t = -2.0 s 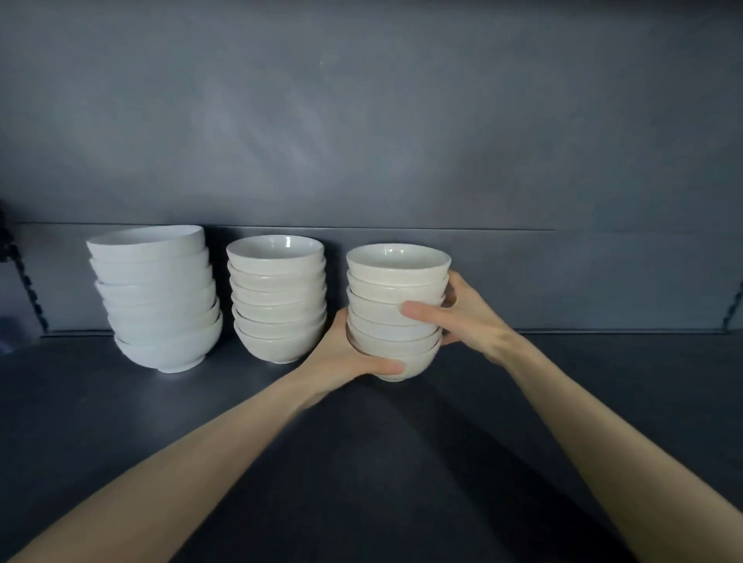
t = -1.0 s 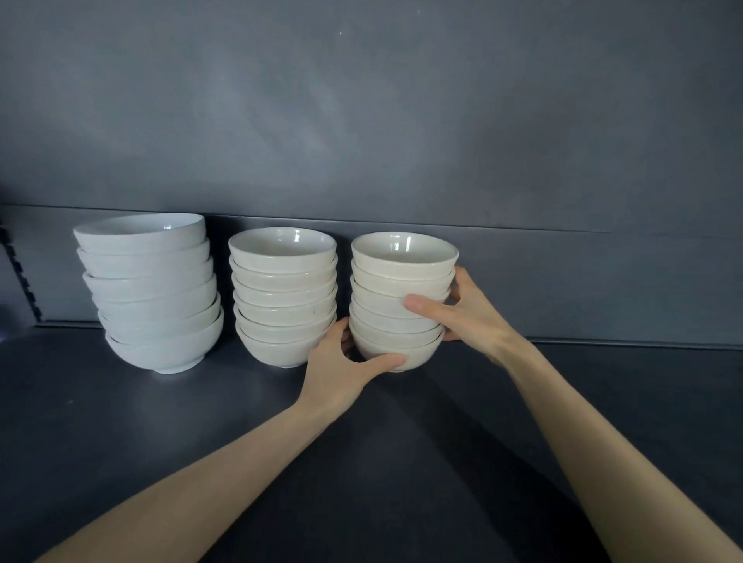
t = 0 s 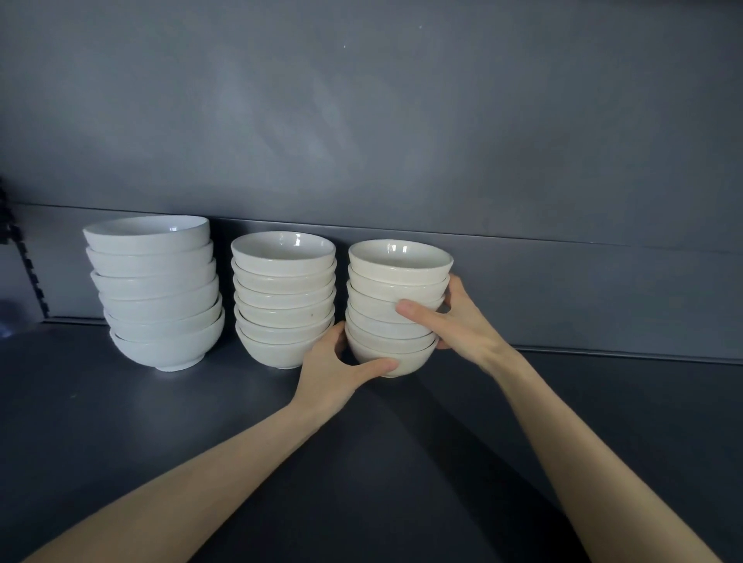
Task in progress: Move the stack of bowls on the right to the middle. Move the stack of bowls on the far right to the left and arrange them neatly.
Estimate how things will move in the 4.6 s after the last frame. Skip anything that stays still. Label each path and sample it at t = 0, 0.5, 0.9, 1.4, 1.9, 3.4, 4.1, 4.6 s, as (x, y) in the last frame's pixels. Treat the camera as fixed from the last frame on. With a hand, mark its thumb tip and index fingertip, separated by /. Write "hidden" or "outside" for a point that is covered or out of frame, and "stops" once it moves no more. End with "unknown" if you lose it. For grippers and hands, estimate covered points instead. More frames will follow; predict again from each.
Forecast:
stack of six cream bowls: (396, 306) (396, 309) (425, 314) stops
left hand: (394, 362)/(373, 318) (386, 365)/(365, 357) (534, 376)/(523, 334) outside outside outside outside outside
right hand: (399, 304)/(424, 270) (414, 312)/(433, 279) (654, 357)/(657, 326) outside outside outside outside outside

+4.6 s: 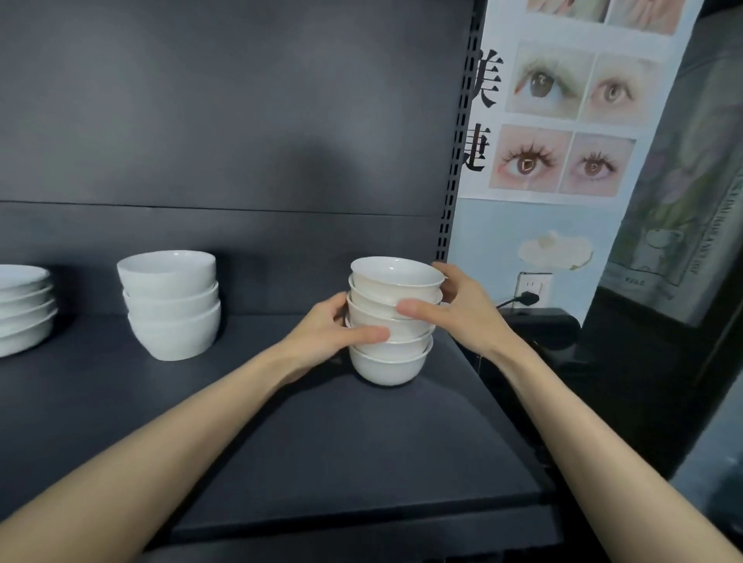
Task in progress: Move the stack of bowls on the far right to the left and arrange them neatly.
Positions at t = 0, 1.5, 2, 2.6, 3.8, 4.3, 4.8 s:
stack of five small white flared bowls: (392, 320) (379, 318) (82, 331) outside outside outside outside
left hand: (386, 336)/(377, 303) (392, 366)/(374, 315) (77, 408)/(78, 332) unknown
right hand: (399, 308)/(421, 274) (385, 315)/(396, 276) (59, 315)/(117, 260) unknown

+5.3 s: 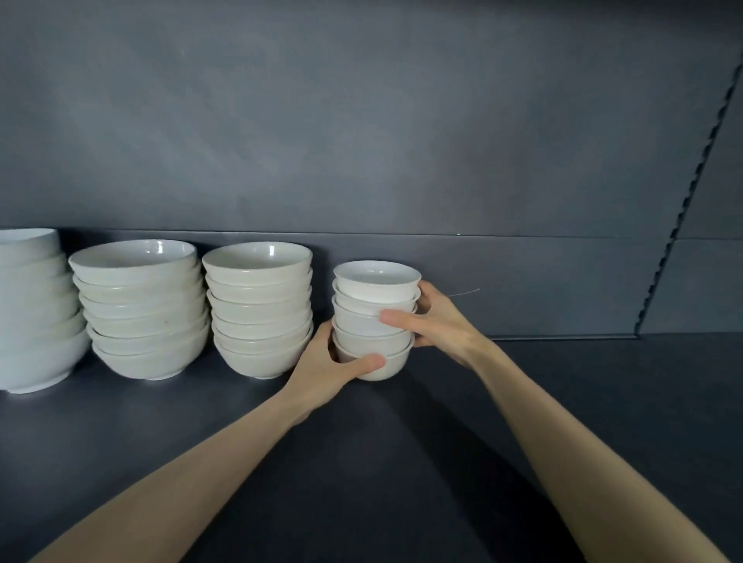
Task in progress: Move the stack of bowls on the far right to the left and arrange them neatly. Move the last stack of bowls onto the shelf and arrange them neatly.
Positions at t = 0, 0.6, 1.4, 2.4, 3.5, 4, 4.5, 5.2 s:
left hand: (381, 359)/(355, 317) (381, 355)/(355, 311) (372, 337)/(355, 309) (370, 338)/(353, 308) (471, 338)/(452, 309) outside outside outside
right hand: (379, 314)/(393, 282) (385, 314)/(396, 285) (382, 309)/(392, 281) (388, 298)/(396, 274) (550, 320)/(552, 284) outside outside outside

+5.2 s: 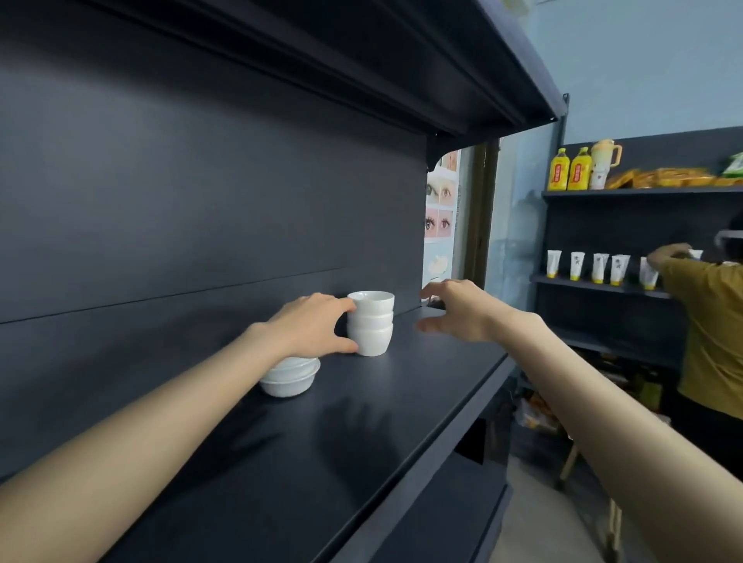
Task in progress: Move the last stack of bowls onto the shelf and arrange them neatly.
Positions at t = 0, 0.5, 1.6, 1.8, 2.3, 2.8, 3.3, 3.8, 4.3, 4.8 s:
stack of three deep white bowls: (370, 323) (370, 323) (377, 317) (379, 295) (330, 328) hidden hidden hidden hidden hidden
left hand: (359, 341)/(358, 306) (384, 329)/(365, 303) (401, 330)/(364, 316) (400, 314)/(365, 297) (365, 353)/(320, 330) unknown
right hand: (414, 322)/(417, 295) (413, 303)/(409, 281) (389, 300)/(375, 287) (400, 274)/(377, 262) (358, 287)/(348, 276) unknown

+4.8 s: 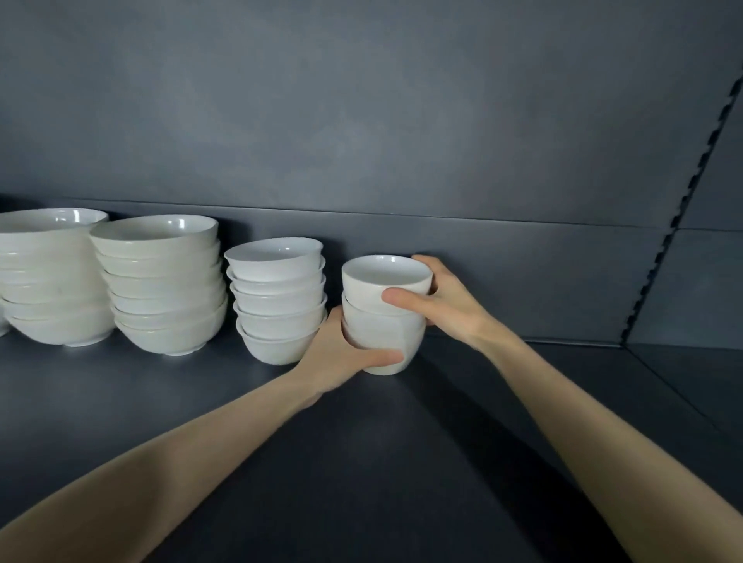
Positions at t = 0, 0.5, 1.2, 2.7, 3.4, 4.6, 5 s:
left hand: (401, 357)/(379, 306) (394, 349)/(365, 305) (394, 349)/(368, 303) outside outside outside outside
right hand: (378, 293)/(396, 261) (376, 286)/(399, 258) (374, 285)/(401, 259) outside outside outside outside

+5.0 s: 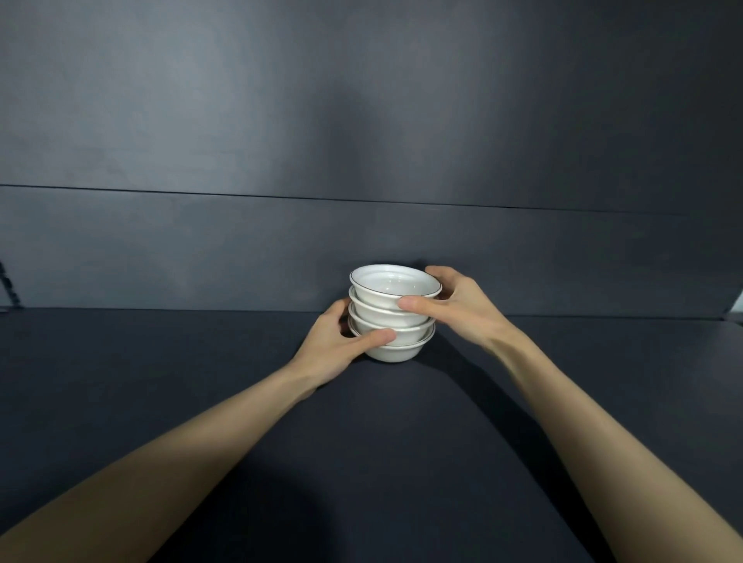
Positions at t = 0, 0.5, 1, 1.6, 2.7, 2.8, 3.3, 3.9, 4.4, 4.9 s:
stack of four shallow dark-rimmed bowls: (394, 312) (395, 312) (394, 313) (263, 286) outside outside outside outside outside outside
left hand: (392, 334)/(373, 301) (397, 335)/(373, 299) (403, 355)/(375, 309) (272, 338)/(244, 292) outside outside outside outside outside outside
right hand: (402, 302)/(417, 277) (400, 304)/(421, 268) (398, 308)/(414, 271) (259, 272)/(280, 236) outside outside outside outside outside outside

